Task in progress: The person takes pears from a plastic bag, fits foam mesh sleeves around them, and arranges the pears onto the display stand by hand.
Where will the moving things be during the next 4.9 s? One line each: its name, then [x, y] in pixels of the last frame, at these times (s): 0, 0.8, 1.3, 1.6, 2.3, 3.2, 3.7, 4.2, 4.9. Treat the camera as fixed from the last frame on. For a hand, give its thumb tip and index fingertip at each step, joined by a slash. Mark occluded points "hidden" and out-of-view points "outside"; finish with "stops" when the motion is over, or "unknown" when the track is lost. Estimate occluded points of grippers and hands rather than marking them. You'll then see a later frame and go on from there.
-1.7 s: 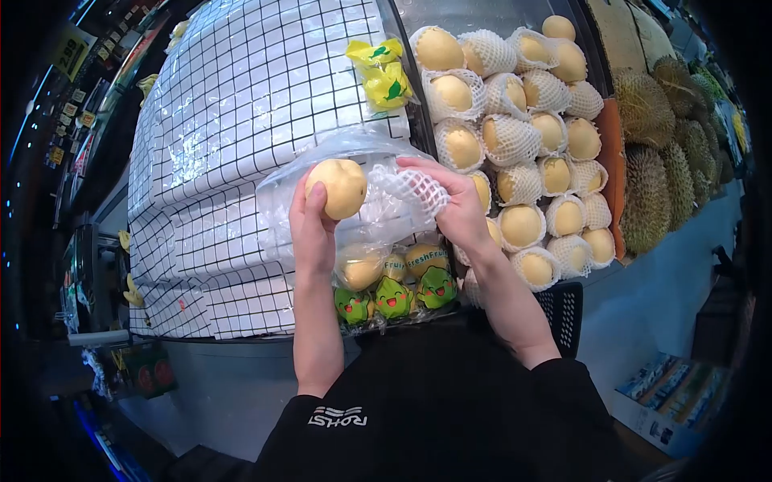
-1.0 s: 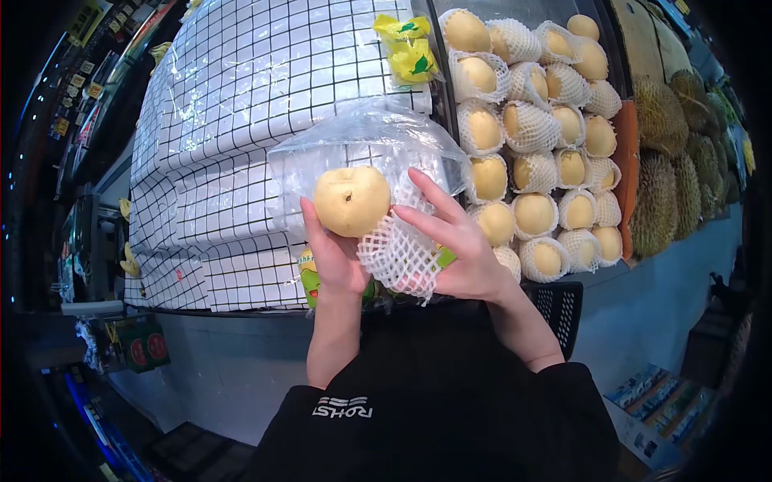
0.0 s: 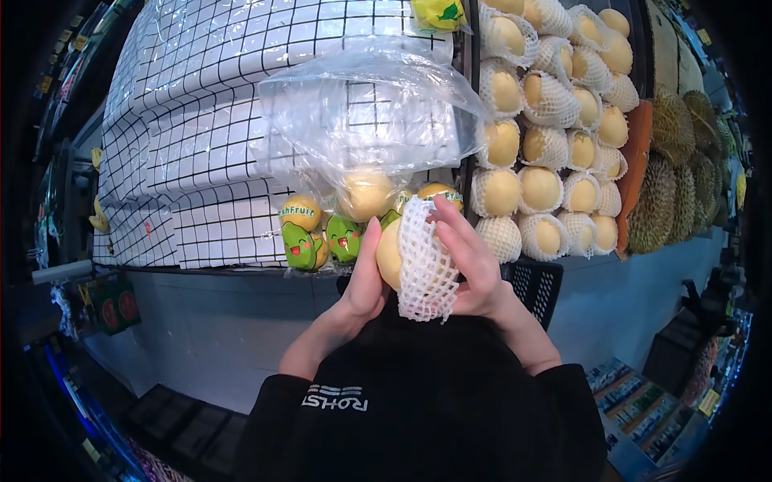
yellow pear: [399, 254] [382, 145] [373, 97] [374, 94] [369, 85] stops
yellow pear: [367, 195] [367, 195] [367, 195] [367, 195] [362, 192] [433, 141] [457, 152] [494, 164] [471, 220]
white foam mesh sleeve: [426, 261] [483, 175] [452, 194] [421, 209] [413, 213] [465, 222] [462, 234] [408, 208] [433, 216]
left hand: [365, 216]/[418, 212] [350, 114]/[387, 117] [396, 106]/[367, 83] [390, 113]/[361, 74] [353, 219]/[332, 200] [317, 198]/[306, 176] [427, 292]/[402, 236] [387, 216]/[410, 207] [406, 232]/[428, 204]
right hand: [410, 290]/[431, 224] [518, 176]/[518, 171] [443, 150]/[448, 164] [389, 168]/[389, 142] [382, 186]/[381, 169] [439, 155]/[430, 118] [494, 147]/[441, 154] [515, 171]/[481, 146] [481, 247]/[475, 179]

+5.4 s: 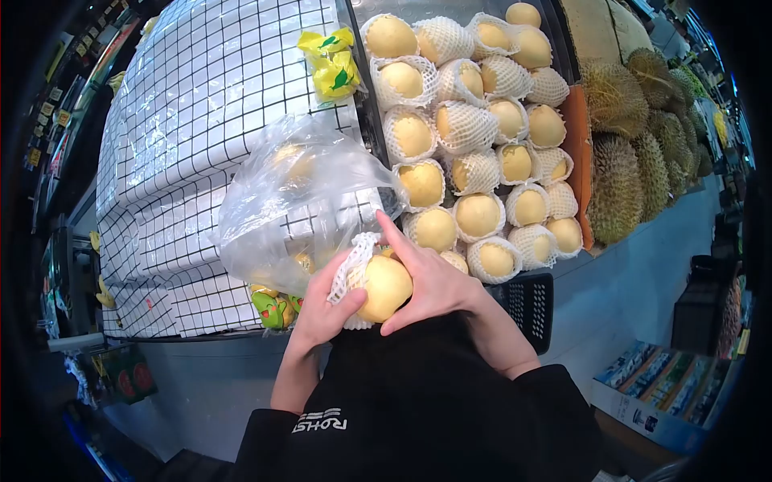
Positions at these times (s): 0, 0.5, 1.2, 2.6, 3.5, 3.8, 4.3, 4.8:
yellow pear: [380, 288] [374, 282] [373, 267] [403, 230] [361, 280] [366, 286] [366, 287] [376, 268]
white foam mesh sleeve: [353, 275] [349, 278] [359, 262] [407, 236] [358, 284] [367, 288] [366, 290] [381, 270]
left hand: [363, 289]/[359, 249] [314, 258]/[358, 243] [347, 283]/[366, 260] [372, 273]/[363, 272] [326, 288]/[362, 251] [335, 294]/[366, 255] [319, 281]/[364, 254] [326, 264]/[363, 228]
right hand: [384, 335]/[382, 212] [375, 322]/[368, 231] [371, 295]/[383, 231] [396, 253]/[421, 197] [379, 306]/[360, 258] [403, 262]/[392, 253] [401, 267]/[398, 253] [422, 254]/[412, 227]

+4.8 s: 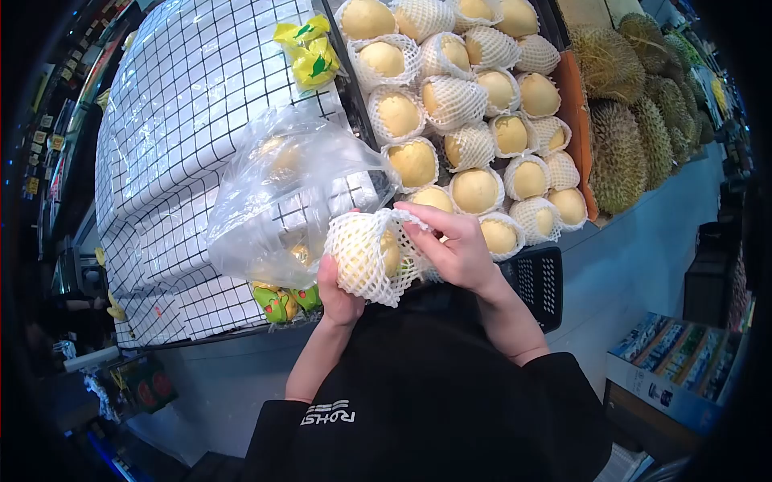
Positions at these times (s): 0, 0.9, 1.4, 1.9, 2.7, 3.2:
yellow pear: [368, 254] [409, 255] [424, 222] [458, 208] [476, 152] [474, 119]
white foam mesh sleeve: [373, 255] [405, 253] [418, 222] [450, 207] [467, 149] [465, 117]
left hand: [316, 254]/[353, 214] [368, 233]/[407, 216] [373, 208]/[411, 190] [414, 194]/[443, 178] [444, 133]/[457, 125] [458, 103]/[453, 98]
right hand: [414, 236]/[401, 208] [441, 203]/[428, 196] [457, 246]/[466, 191] [462, 259]/[466, 169] [482, 186]/[478, 106] [478, 154]/[469, 77]

